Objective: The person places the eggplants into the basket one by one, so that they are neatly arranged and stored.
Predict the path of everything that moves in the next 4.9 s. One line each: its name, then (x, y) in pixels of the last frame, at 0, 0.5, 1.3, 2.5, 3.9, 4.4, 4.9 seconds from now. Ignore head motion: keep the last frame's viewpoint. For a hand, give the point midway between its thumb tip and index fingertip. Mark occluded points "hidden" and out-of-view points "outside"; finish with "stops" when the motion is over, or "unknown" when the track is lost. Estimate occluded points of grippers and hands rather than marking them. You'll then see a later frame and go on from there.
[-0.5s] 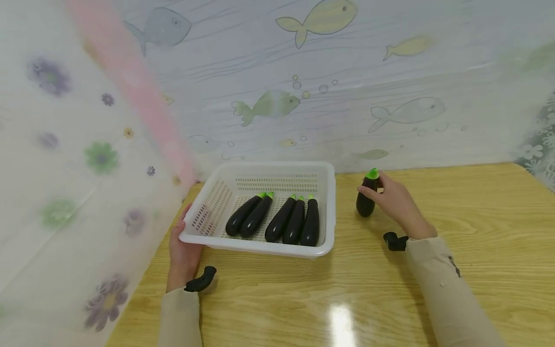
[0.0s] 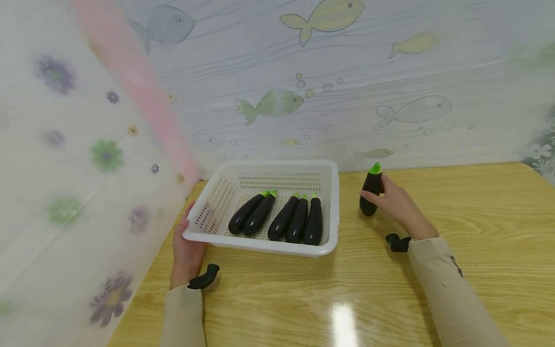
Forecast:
dark purple eggplant with green stem: (372, 190) (374, 189) (378, 187) (383, 183) (381, 184) (374, 180) (368, 181)
right hand: (364, 186) (368, 181) (366, 178) (374, 169) (378, 162) (372, 160) (367, 158)

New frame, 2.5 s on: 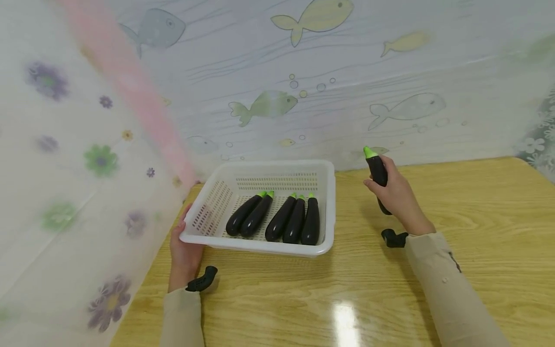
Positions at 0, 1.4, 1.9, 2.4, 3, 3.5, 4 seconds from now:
dark purple eggplant with green stem: (379, 180) (377, 180) (370, 177) (364, 177) (340, 179) (328, 175) (313, 170)
right hand: (370, 166) (373, 159) (366, 156) (362, 155) (342, 162) (332, 156) (314, 153)

